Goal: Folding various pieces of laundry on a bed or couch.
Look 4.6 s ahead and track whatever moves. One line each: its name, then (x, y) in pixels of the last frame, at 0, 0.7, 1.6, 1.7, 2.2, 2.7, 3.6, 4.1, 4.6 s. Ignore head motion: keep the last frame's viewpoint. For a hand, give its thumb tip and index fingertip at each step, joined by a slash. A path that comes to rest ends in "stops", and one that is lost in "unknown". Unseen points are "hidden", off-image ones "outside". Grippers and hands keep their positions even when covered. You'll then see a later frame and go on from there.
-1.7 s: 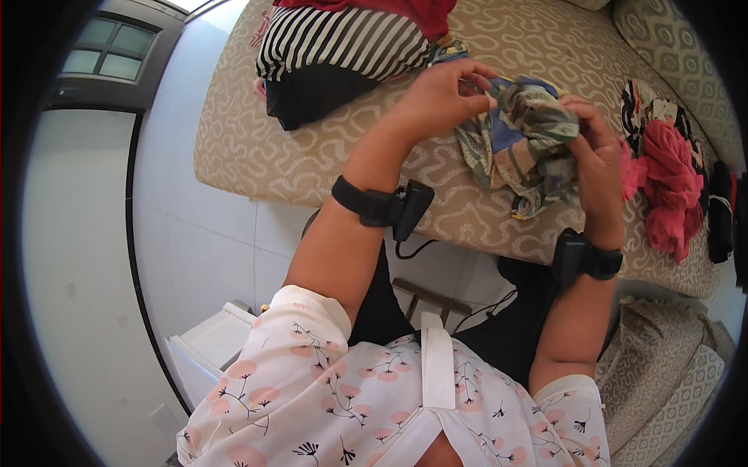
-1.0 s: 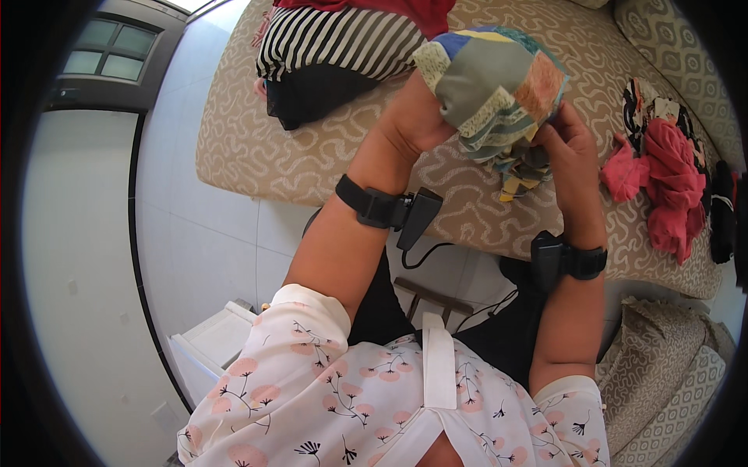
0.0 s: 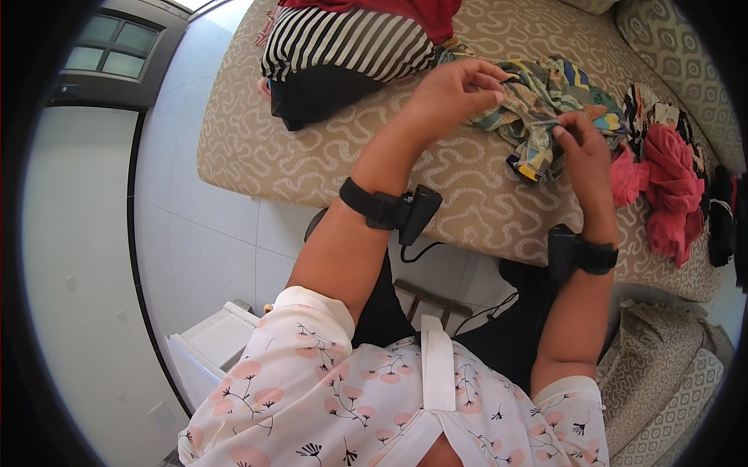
multicolored patterned garment: (540, 111) (529, 153) (528, 155) (536, 130) (464, 112) (512, 113) (516, 131) (567, 127) (639, 119)
left hand: (501, 100)/(503, 81) (509, 134)/(520, 141) (503, 110)/(510, 105) (481, 54)/(506, 51) (371, 6)/outside (399, 15)/(414, 7) (481, 104)/(478, 72) (466, 64)/(471, 74) (430, 64)/(432, 49)
right hand: (557, 132)/(557, 126) (652, 130)/(640, 121) (643, 143)/(635, 120) (647, 135)/(639, 109) (537, 142)/(539, 134) (682, 165)/(679, 157) (584, 116)/(578, 110) (518, 141)/(537, 100) (683, 160)/(682, 143)

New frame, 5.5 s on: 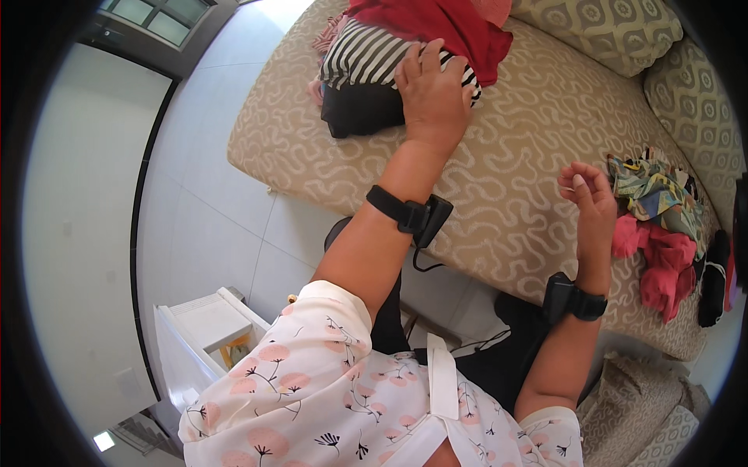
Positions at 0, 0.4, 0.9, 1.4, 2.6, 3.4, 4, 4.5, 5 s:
black and white striped shirt: (376, 56) (377, 59) (474, 147) (516, 132) (596, 177) (518, 190) (541, 185) (519, 192) (529, 179)
left hand: (471, 82)/(469, 70) (474, 74)/(471, 69) (526, 122)/(528, 108) (475, 98)/(465, 71) (525, 162)/(522, 134) (419, 51)/(440, 50) (509, 129)/(509, 97) (510, 165)/(501, 146) (508, 108)/(510, 106)
right hand: (580, 174)/(574, 165) (563, 181)/(558, 170) (564, 166)/(565, 152) (610, 167)/(609, 159) (686, 234)/(680, 199) (616, 186)/(610, 177) (667, 202)/(661, 182) (582, 180)/(598, 166) (621, 177)/(618, 167)

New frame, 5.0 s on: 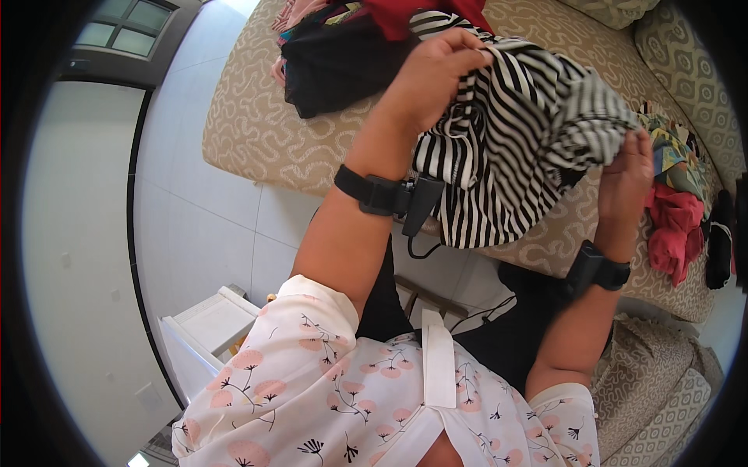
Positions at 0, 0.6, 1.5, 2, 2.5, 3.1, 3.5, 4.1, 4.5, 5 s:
black and white striped shirt: (520, 138) (496, 116) (531, 138) (526, 141) (524, 157) (518, 142) (513, 141) (554, 125) (561, 115) (562, 113)
left hand: (488, 62)/(491, 59) (399, 4)/(399, 1) (465, 56)/(450, 37) (475, 96)/(472, 70) (490, 134)/(484, 116) (455, 16)/outside (480, 89)/(458, 47) (465, 42)/(466, 31) (519, 127)/(517, 108) (524, 131)/(522, 124)
right hand: (621, 132)/(617, 121) (618, 129)/(617, 116) (679, 171)/(682, 166) (590, 134)/(598, 119) (549, 170)/(550, 168) (595, 122)/(590, 112) (548, 138)/(555, 136) (632, 121)/(637, 106) (552, 147)/(557, 136) (553, 143)/(547, 126)

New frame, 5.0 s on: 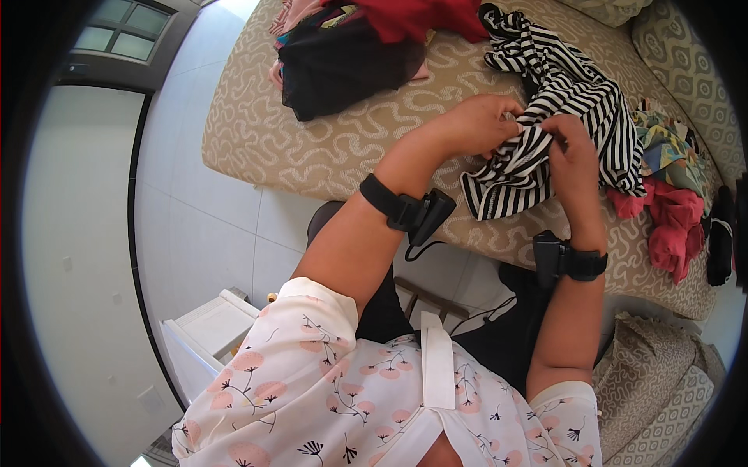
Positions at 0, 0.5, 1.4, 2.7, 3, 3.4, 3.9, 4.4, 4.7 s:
black and white striped shirt: (559, 112) (558, 124) (512, 107) (523, 79) (535, 95) (541, 119) (539, 115) (519, 146) (510, 148)
left hand: (521, 130)/(519, 124) (527, 82)/(535, 90) (403, 24)/(404, 14) (453, 50)/(436, 32) (448, 45)/(448, 34) (460, 54)/(460, 46) (459, 51)/(459, 47) (447, 43)/(431, 29) (437, 43)/(411, 23)
right hand: (550, 142)/(544, 125) (521, 187)/(509, 188) (580, 133)/(604, 122) (555, 141)/(562, 131) (672, 182)/(679, 180) (683, 174)/(684, 168) (523, 160)/(521, 141) (524, 249)/(512, 236) (569, 143)/(572, 131)

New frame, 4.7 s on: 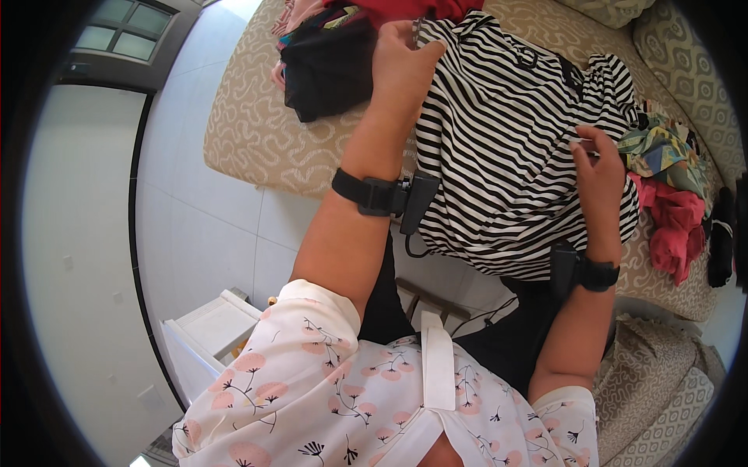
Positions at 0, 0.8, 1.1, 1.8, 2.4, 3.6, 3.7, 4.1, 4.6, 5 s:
black and white striped shirt: (514, 149) (521, 151) (523, 152) (518, 158) (513, 176) (517, 165) (518, 166) (517, 166) (526, 156) (527, 155)
left hand: (442, 44)/(415, 24) (486, 107)/(492, 90) (469, 94)/(475, 92) (464, 40)/(464, 35) (509, 86)/(518, 74) (410, 17)/(404, 8) (399, 15)/(392, 6) (407, 17)/(404, 9) (469, 41)/(466, 18) (495, 122)/(505, 107)
right hand: (572, 146)/(575, 133) (572, 148)/(579, 137) (574, 157)/(577, 150) (640, 175)/(631, 169) (579, 141)/(587, 129) (639, 146)/(645, 138) (606, 148)/(612, 137) (584, 158)/(588, 155) (639, 137)/(640, 126) (564, 161)/(567, 146)

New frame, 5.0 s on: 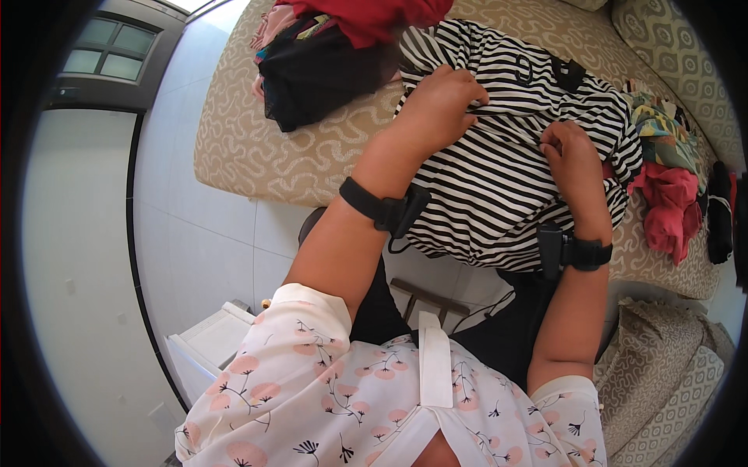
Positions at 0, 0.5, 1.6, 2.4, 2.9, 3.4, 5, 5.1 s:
black and white striped shirt: (508, 146) (519, 140) (506, 121) (520, 128) (534, 127) (505, 84) (521, 85) (521, 85)
left hand: (473, 116)/(482, 100) (482, 68)/(480, 63) (374, 16)/(373, 13) (494, 130)/(493, 107) (484, 85)/(483, 82) (351, 14)/outside (477, 83)/(480, 75) (477, 84)/(480, 76)
right hand: (547, 148)/(549, 134) (632, 122)/(633, 112) (644, 125)/(642, 121) (518, 160)/(518, 151) (650, 125)/(647, 113) (545, 144)/(549, 125) (567, 127)/(571, 116) (567, 125)/(571, 116)

